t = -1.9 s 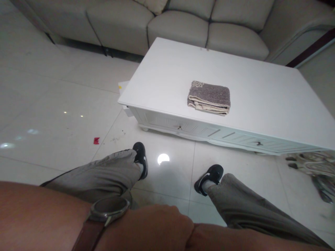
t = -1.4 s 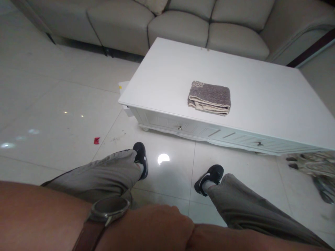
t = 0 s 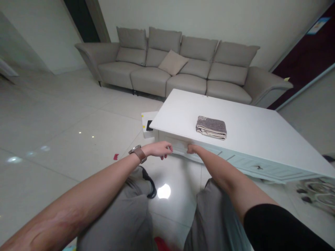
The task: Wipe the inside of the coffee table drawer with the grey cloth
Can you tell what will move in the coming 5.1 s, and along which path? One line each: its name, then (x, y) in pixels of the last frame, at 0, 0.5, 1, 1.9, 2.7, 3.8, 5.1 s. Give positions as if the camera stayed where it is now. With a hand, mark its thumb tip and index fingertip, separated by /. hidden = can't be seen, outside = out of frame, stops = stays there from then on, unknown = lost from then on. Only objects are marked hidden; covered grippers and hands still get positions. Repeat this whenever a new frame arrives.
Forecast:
folded grey cloth: (211, 127) (211, 127) (211, 127) (211, 127) (211, 127) (211, 137) (172, 147)
wooden drawer with white front: (188, 149) (191, 150) (190, 153) (189, 157) (188, 164) stops
left hand: (171, 154)/(171, 154) (163, 152)/(165, 151) (173, 153)/(174, 152) (169, 160)/(171, 159) (162, 177)/(167, 175) (173, 168)/(174, 163) (171, 151)/(175, 143)

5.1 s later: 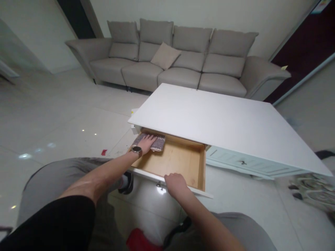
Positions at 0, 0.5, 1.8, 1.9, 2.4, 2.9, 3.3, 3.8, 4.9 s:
folded grey cloth: (150, 142) (152, 144) (161, 147) (165, 148) (189, 156) (180, 152) (152, 144) (166, 147) (188, 157)
left hand: (151, 147)/(157, 139) (150, 153)/(156, 141) (164, 153)/(163, 142) (169, 154)/(167, 143) (197, 163)/(194, 151) (186, 158)/(185, 147) (157, 147)/(154, 138) (172, 152)/(168, 142) (195, 165)/(199, 157)
right hand: (169, 181)/(165, 182) (167, 182)/(164, 185) (175, 181)/(173, 183) (173, 180)/(170, 182) stops

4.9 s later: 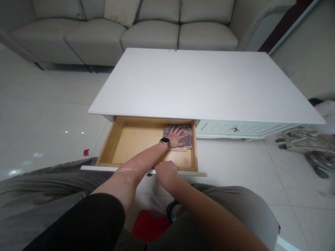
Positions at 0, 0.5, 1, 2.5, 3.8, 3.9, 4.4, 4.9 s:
folded grey cloth: (177, 137) (172, 150) (130, 148) (171, 133) (127, 128) (114, 126) (119, 130) (121, 126)
left hand: (186, 144)/(189, 134) (177, 161)/(183, 148) (133, 161)/(141, 147) (185, 146)/(177, 128) (118, 131)/(122, 127) (110, 132)/(116, 119) (120, 135)/(111, 119) (122, 124)/(113, 116)

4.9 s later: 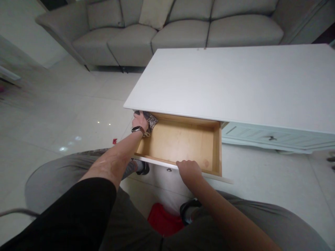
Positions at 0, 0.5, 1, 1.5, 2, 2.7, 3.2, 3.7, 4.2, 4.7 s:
folded grey cloth: (147, 121) (145, 124) (141, 135) (142, 134) (147, 123) (140, 122) (134, 136) (141, 136) (128, 132) (137, 141)
left hand: (148, 119)/(141, 112) (146, 127)/(140, 114) (139, 146)/(135, 123) (140, 145)/(137, 122) (149, 126)/(147, 117) (152, 129)/(154, 126) (145, 148)/(144, 146) (137, 145)/(148, 130) (121, 135)/(126, 131) (131, 151)/(141, 144)

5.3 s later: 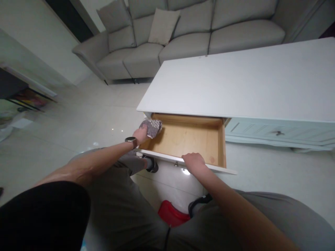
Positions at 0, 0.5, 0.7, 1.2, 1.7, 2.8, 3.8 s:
folded grey cloth: (151, 128) (160, 126) (161, 121) (173, 119) hidden (212, 123) (180, 120)
left hand: (149, 136)/(147, 127) (164, 126)/(160, 123) (164, 120)/(161, 119) (178, 123)/(177, 116) unknown

